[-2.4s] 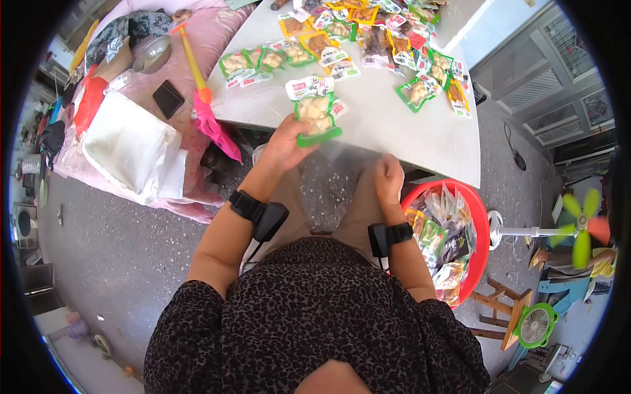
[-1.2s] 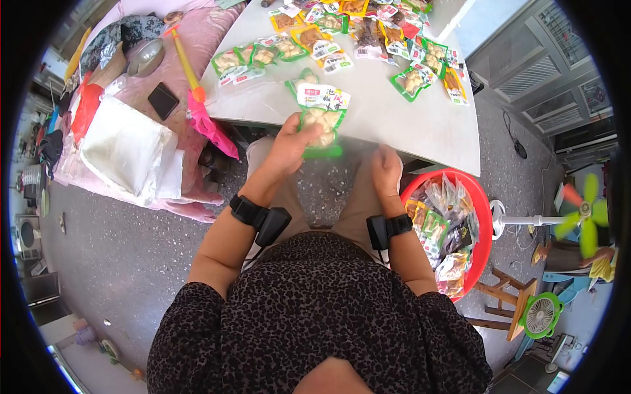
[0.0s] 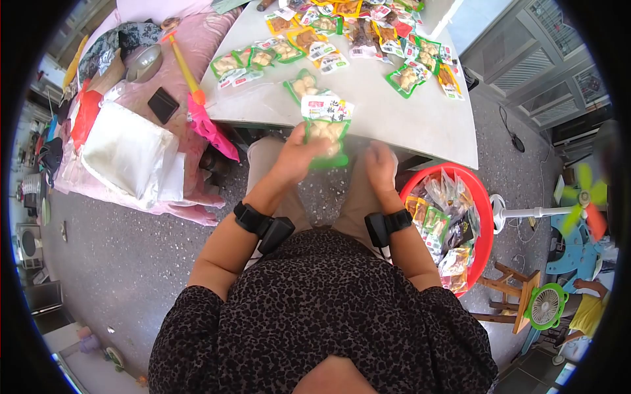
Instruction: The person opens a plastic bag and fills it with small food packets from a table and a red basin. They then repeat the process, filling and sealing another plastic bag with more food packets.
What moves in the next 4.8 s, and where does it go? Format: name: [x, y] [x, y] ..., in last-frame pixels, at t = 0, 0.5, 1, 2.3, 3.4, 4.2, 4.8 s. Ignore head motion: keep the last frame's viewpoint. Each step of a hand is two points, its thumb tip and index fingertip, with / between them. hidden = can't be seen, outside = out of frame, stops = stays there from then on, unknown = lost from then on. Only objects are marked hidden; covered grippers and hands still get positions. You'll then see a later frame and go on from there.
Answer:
clear plastic zip bag: [294, 102] [294, 102] [304, 103] [309, 102] [314, 93] [312, 90] [320, 99]
green and white food packet: [326, 130] [345, 164] [380, 137] [344, 114] [305, 101] [307, 101] [309, 107]
green and white food packet: [307, 88] [307, 88] [309, 92] [306, 88] [307, 72] [307, 72] [314, 81]
green and white food packet: [408, 78] [408, 78] [408, 78] [408, 78] [408, 78] [405, 83] [365, 116]
left hand: [328, 141]/[327, 123] [341, 168]/[344, 151] [337, 142]/[329, 133] [335, 130]/[333, 130] [332, 131]/[330, 128] [336, 130]/[335, 129] [343, 135]/[343, 131]
right hand: [370, 148]/[373, 142] [358, 146]/[354, 143] [400, 141]/[396, 135] [360, 121]/[357, 113] [370, 108]/[367, 105] [419, 92]/[416, 88] [378, 129]/[377, 121]

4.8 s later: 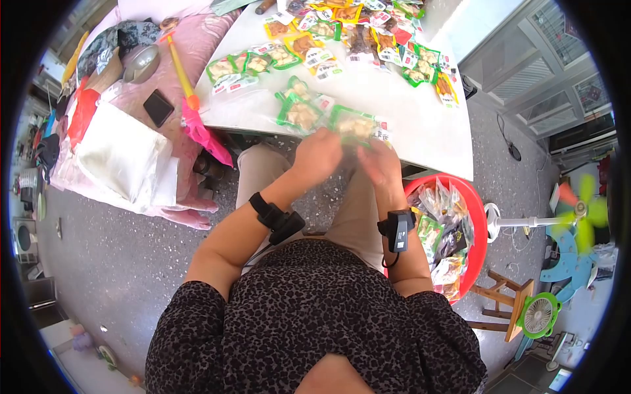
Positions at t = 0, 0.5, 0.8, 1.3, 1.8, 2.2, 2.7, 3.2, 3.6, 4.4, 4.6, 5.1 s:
clear plastic zip bag: [310, 115] [308, 118] [306, 115] [304, 115] [312, 121] [306, 101] [337, 119] [343, 156] [348, 193] [436, 258] [440, 259] [426, 247]
green and white food packet: [303, 117] [295, 120] [288, 119] [293, 124] [299, 125] [316, 129] [342, 136] [340, 168] hidden hidden hidden hidden
green and white food packet: [359, 127] [336, 124] [311, 116] [300, 106] [296, 107] [307, 114] [324, 124] [343, 160] hidden hidden hidden hidden
left hand: [336, 146]/[336, 142] [332, 155]/[331, 152] [327, 151]/[326, 147] [324, 153]/[323, 148] [310, 156]/[313, 146] [290, 95]/[290, 92] [303, 88]/[304, 85] [328, 138]/[330, 134] [314, 175]/[317, 171] [275, 169]/[276, 163] [277, 169]/[278, 163] [273, 169]/[273, 165]
right hand: [372, 140]/[371, 131] [354, 140]/[346, 133] [325, 139]/[319, 136] [319, 124]/[320, 123] [358, 132]/[361, 113] [357, 92]/[356, 88] [379, 93]/[376, 93] [370, 160]/[370, 140] [376, 205]/[378, 200] [474, 251]/[474, 253] [488, 254]/[489, 254] [441, 218]/[442, 217]

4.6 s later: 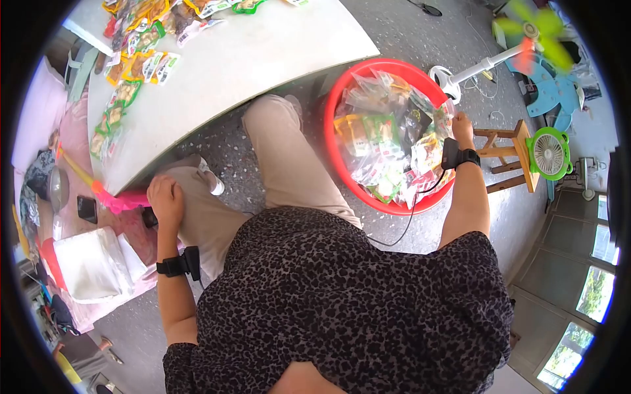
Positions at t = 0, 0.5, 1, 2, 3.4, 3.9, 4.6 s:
clear plastic zip bag: [404, 150] [377, 149] hidden hidden hidden hidden hidden
clear plastic zip bag: hidden hidden hidden [84, 267] [138, 183] [89, 173] [105, 158]
left hand: [175, 186]/[173, 181] [172, 189]/[169, 186] [108, 227]/[102, 225] [97, 266]/[99, 265] [161, 182]/[158, 181] [97, 191]/[89, 185] [135, 148]/[133, 147]
right hand: [454, 117]/[455, 116] [373, 111]/[373, 109] [255, 134]/[249, 125] [254, 134]/[247, 126] [162, 167]/[162, 172] [125, 144]/[128, 150] [110, 109]/[107, 99]

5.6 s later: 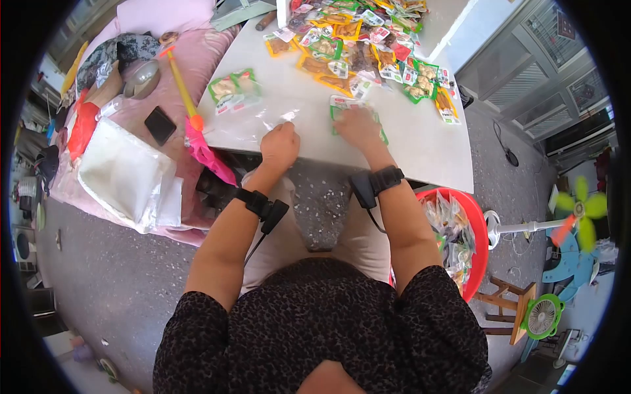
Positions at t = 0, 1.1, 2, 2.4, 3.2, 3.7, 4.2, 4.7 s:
clear plastic zip bag: [258, 115] [269, 121] [269, 119] [270, 117] [272, 119] [275, 126] [284, 133] [283, 132]
green and white food packet: [370, 123] [379, 135] [380, 138] [379, 142] [384, 142] [374, 148] [358, 150] [353, 150]
left hand: [293, 133]/[291, 131] [306, 138]/[303, 139] [307, 139]/[304, 139] [307, 139]/[304, 139] [306, 139]/[304, 139] [310, 140]/[305, 139] [314, 144]/[309, 145] [315, 146]/[309, 146]
right hand: [339, 124]/[345, 118] [370, 125]/[380, 106] [382, 124]/[396, 112] [394, 128]/[395, 129] [407, 132]/[404, 133] [399, 142]/[395, 142] [386, 148]/[384, 148] [382, 146]/[381, 147]

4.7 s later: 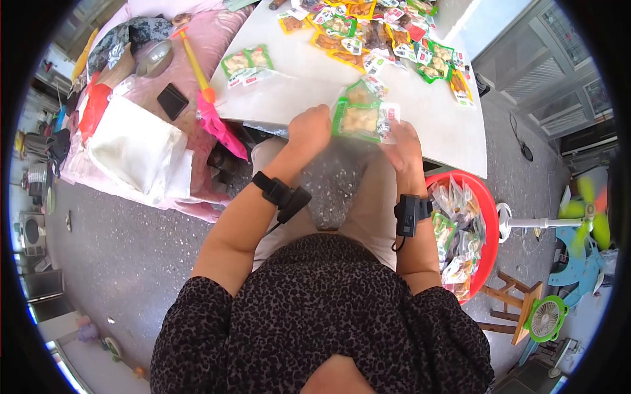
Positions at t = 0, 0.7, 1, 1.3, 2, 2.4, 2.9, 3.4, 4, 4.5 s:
green and white food packet: [365, 121] [364, 114] [348, 117] [317, 113] [305, 100] [306, 97] [305, 96] [310, 99] stops
green and white food packet: [364, 93] [364, 93] [364, 93] [364, 93] [364, 93] [361, 93] [364, 96] [392, 105] [343, 109] [309, 120]
left hand: [326, 117]/[321, 117] [327, 116]/[323, 116] [338, 119]/[333, 119] [341, 121]/[336, 121] [329, 127]/[327, 125] [320, 116]/[318, 113] [328, 117]/[327, 117] [339, 109]/[337, 108] [350, 118]/[346, 117] [343, 127]/[341, 124]
right hand: [394, 120]/[393, 121] [387, 121]/[385, 120] [369, 120]/[368, 121] [342, 123]/[335, 116] [325, 129]/[327, 125] [368, 92]/[370, 87] [381, 91]/[382, 90] [414, 112]/[409, 103] [362, 117]/[354, 108] [343, 124]/[343, 126]

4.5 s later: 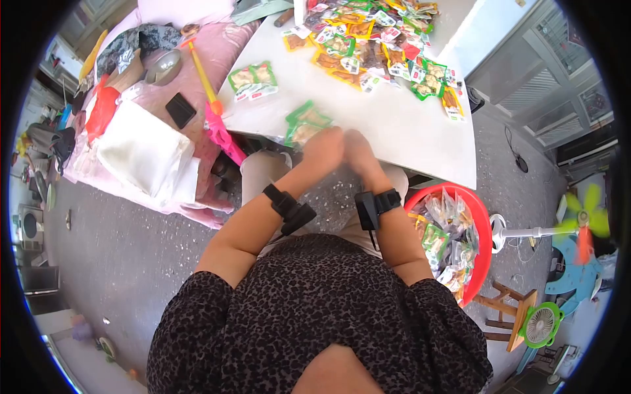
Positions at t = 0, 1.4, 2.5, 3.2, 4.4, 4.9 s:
clear plastic zip bag: [300, 125] [307, 112] [308, 122] [308, 122] [308, 117] [311, 116]
green and white food packet: [308, 117] [312, 105] [312, 112] [312, 112] [310, 107] [306, 105]
green and white food packet: [309, 135] [304, 121] [305, 127] [305, 127] [300, 121] [297, 122]
green and white food packet: [427, 85] [403, 110] [367, 121] [373, 171] [367, 134] [338, 114]
left hand: [338, 142]/[337, 139] [343, 138]/[340, 136] [360, 152]/[364, 148] [346, 179]/[353, 178] [332, 128]/[329, 129] [339, 133]/[337, 132]
right hand: [339, 139]/[339, 141] [408, 119]/[409, 118] [373, 151]/[377, 144] [398, 167]/[390, 154] [376, 138]/[374, 127] [341, 126]/[335, 121]

